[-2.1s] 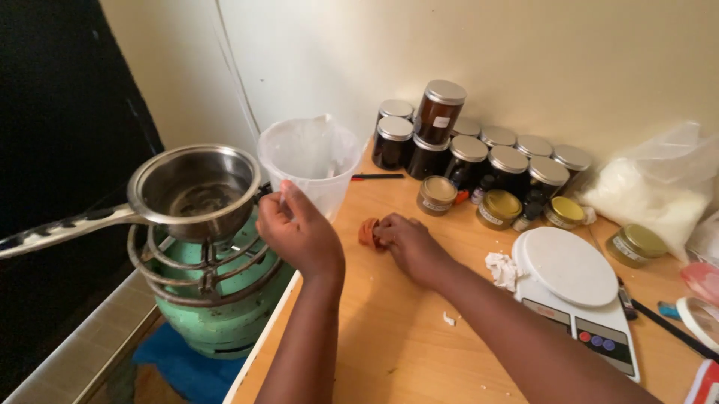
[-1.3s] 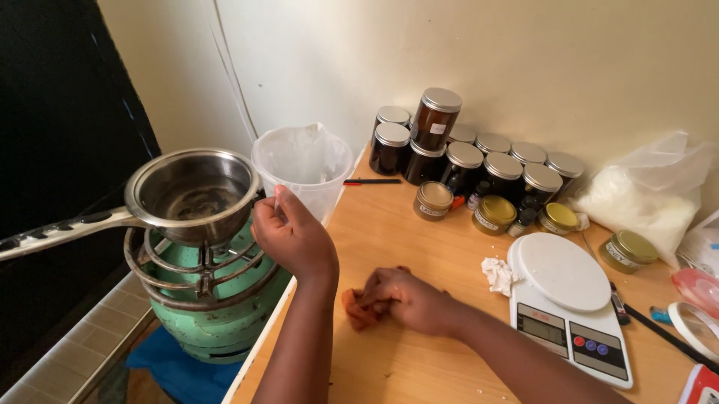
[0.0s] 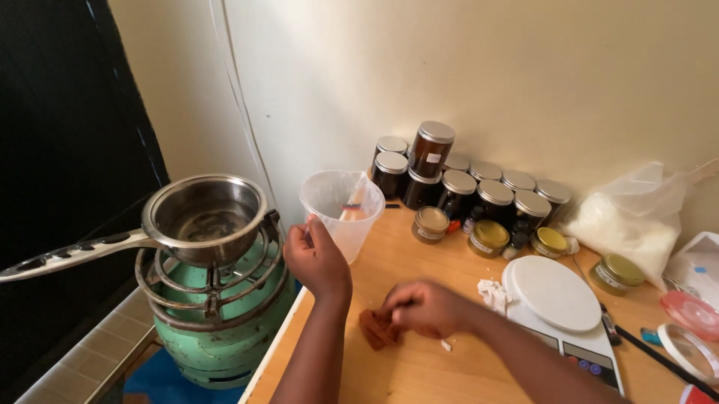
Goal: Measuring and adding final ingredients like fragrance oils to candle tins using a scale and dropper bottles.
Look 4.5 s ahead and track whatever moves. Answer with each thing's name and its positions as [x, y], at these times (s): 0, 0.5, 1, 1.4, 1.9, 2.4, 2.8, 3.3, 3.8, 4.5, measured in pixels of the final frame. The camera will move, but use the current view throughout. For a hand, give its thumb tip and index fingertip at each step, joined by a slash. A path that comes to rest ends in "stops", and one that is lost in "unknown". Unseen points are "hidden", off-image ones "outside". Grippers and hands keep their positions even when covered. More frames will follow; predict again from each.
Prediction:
rust-orange cloth: [380, 328] [408, 316] [408, 316] [408, 316] [408, 316] [408, 316] [387, 322] [416, 224] [405, 323] [366, 318]
small candle jar with beige wax: [430, 224] [428, 226] [428, 227] [422, 225] [390, 217] stops
right hand: [393, 311]/[386, 310] [422, 239]/[424, 206] [430, 241]/[422, 213] [423, 239]/[416, 212] [381, 228]/[382, 206] [380, 245]/[389, 235] [416, 312]/[388, 315] [426, 230]/[425, 228] [432, 315]/[412, 325] [393, 322]/[387, 326]

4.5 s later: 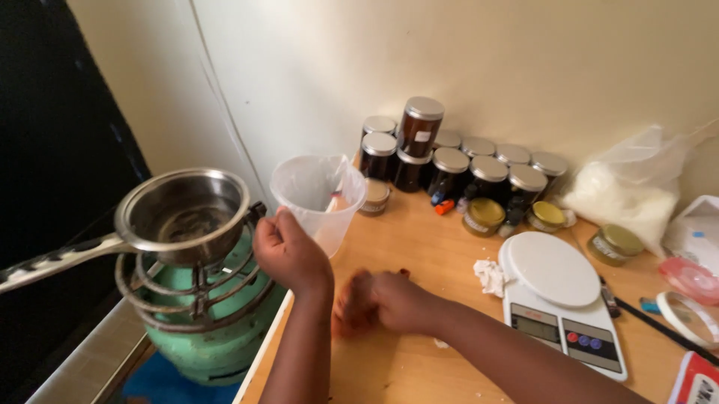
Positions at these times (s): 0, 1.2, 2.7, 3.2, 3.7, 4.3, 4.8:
clear plastic measuring jug: [318, 202] [323, 203] [330, 200] [329, 207] [313, 196] [330, 204] [385, 187]
rust-orange cloth: [354, 310] [403, 327] [408, 263] [466, 350] [376, 249] [447, 361] [389, 274]
left hand: [279, 215]/[292, 242] [281, 215]/[294, 241] [292, 214]/[303, 234] [286, 217]/[298, 245] [271, 212]/[285, 239] [284, 214]/[295, 244] [331, 202]/[337, 227]
right hand: [383, 312]/[376, 317] [412, 327]/[405, 338] [417, 265]/[412, 269] [464, 325]/[451, 336] [398, 261]/[375, 260] [467, 332]/[444, 351] [411, 278]/[396, 279]

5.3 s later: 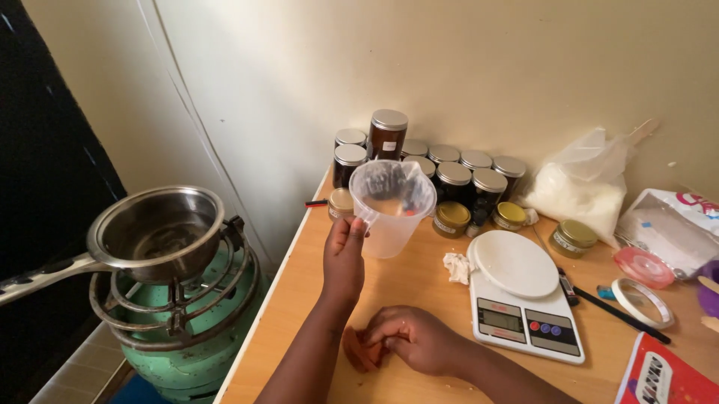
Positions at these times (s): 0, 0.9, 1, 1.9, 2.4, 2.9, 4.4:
clear plastic measuring jug: [391, 206] [392, 207] [390, 210] [304, 233] [323, 241] [309, 238] [309, 238]
rust-orange cloth: [363, 349] [353, 348] [356, 347] [325, 382] [381, 237] [358, 351] [333, 280]
left hand: [358, 222]/[363, 235] [366, 227]/[375, 229] [361, 224]/[369, 225] [234, 257]/[246, 236] [256, 259]/[272, 242] [249, 256]/[261, 227] [221, 224]/[244, 232]
right hand: [388, 340]/[367, 348] [383, 342]/[361, 347] [379, 329]/[368, 336] [351, 359]/[334, 383] [388, 245]/[377, 249] [369, 362]/[351, 345] [443, 234]/[445, 209]

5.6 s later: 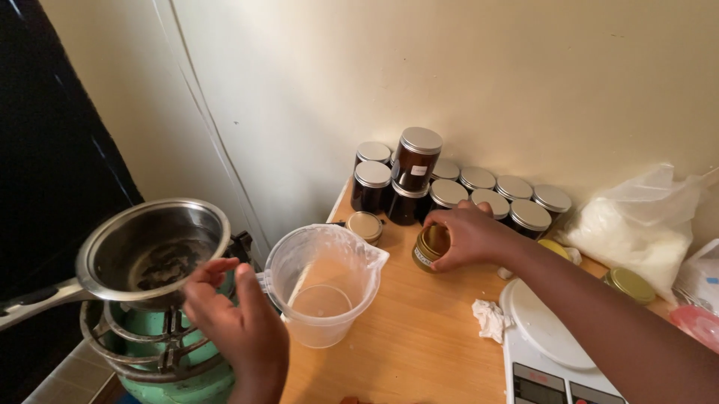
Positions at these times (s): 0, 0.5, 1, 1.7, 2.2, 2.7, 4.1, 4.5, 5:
rust-orange cloth: [351, 401] [351, 401] [351, 401] [351, 401] outside outside [456, 320] [476, 324] [476, 324]
small candle jar with golden wax: [431, 248] [405, 239] stops
white digital kitchen scale: [556, 351] [556, 351] [556, 351] [556, 351] [557, 354] outside [557, 383] stops
left hand: [239, 276]/[230, 270] [261, 280]/[245, 264] [263, 281]/[246, 265] [331, 314]/[313, 302] outside outside [463, 353]/[463, 338] [461, 354]/[464, 349] [465, 357]/[466, 348]
right hand: [431, 269]/[425, 231] [410, 259]/[396, 228] [410, 257]/[391, 227] [476, 296]/[480, 287] [531, 294]/[523, 278] [553, 367]/[538, 334] [480, 330]/[472, 340] [505, 240]/[525, 244] [507, 257]/[510, 246]

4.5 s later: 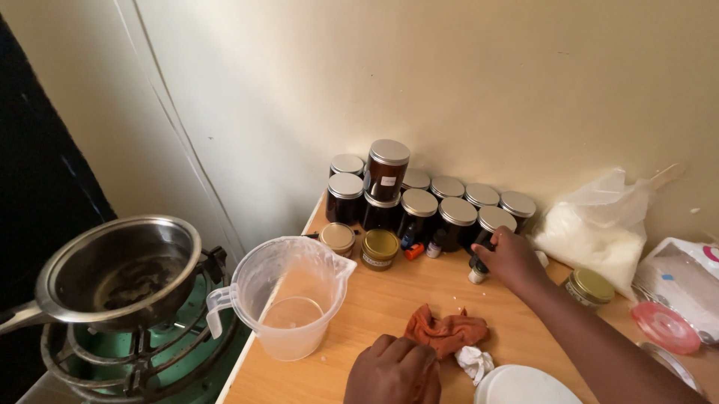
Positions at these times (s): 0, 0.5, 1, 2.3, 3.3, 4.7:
dropper bottle with green-white label: [479, 269] [487, 280] [535, 226] [465, 195] stops
dark dropper bottle with black cap: [482, 256] [480, 262] [517, 213] [505, 207] stops
dropper bottle with lilac label: [435, 246] [435, 246] [435, 246] [438, 246] [428, 194] [428, 189]
orange dye bottle: [415, 251] [415, 251] [415, 251] [415, 251] [415, 251] [459, 182]
right hand: [476, 246]/[495, 250] [479, 263]/[481, 252] [522, 216]/[517, 207] [442, 233]/[434, 217] [428, 180]/[432, 170] [461, 174]/[461, 169]

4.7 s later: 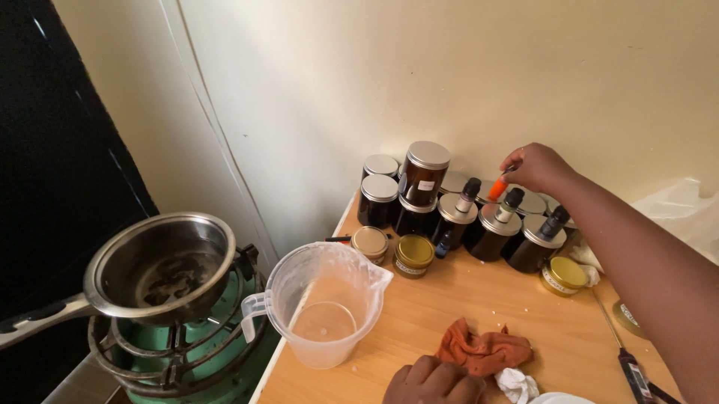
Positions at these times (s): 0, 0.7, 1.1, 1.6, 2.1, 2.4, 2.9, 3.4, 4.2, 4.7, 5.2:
rust-orange cloth: [483, 348] [483, 348] [483, 348] [483, 348] [482, 350] [474, 357] [454, 261] [471, 285] [476, 275] [478, 285] [498, 293]
blue dye bottle: [445, 245] [445, 247] [467, 237] [526, 194] stops
left hand: [480, 384]/[477, 380] [482, 386]/[476, 382] [486, 393]/[482, 385] [482, 386]/[474, 382] [464, 379]/[450, 383] [481, 388]/[465, 392] outside [474, 402]/outside outside outside outside
right hand: [502, 178]/[502, 172] [454, 251]/[445, 242] [476, 227]/[470, 221] [530, 181]/[529, 181] [488, 343]/[465, 316] [482, 382]/[444, 353] [473, 250]/[450, 247] [498, 285]/[472, 276] [497, 274]/[475, 265] [508, 291]/[485, 283] [520, 285]/[492, 279]

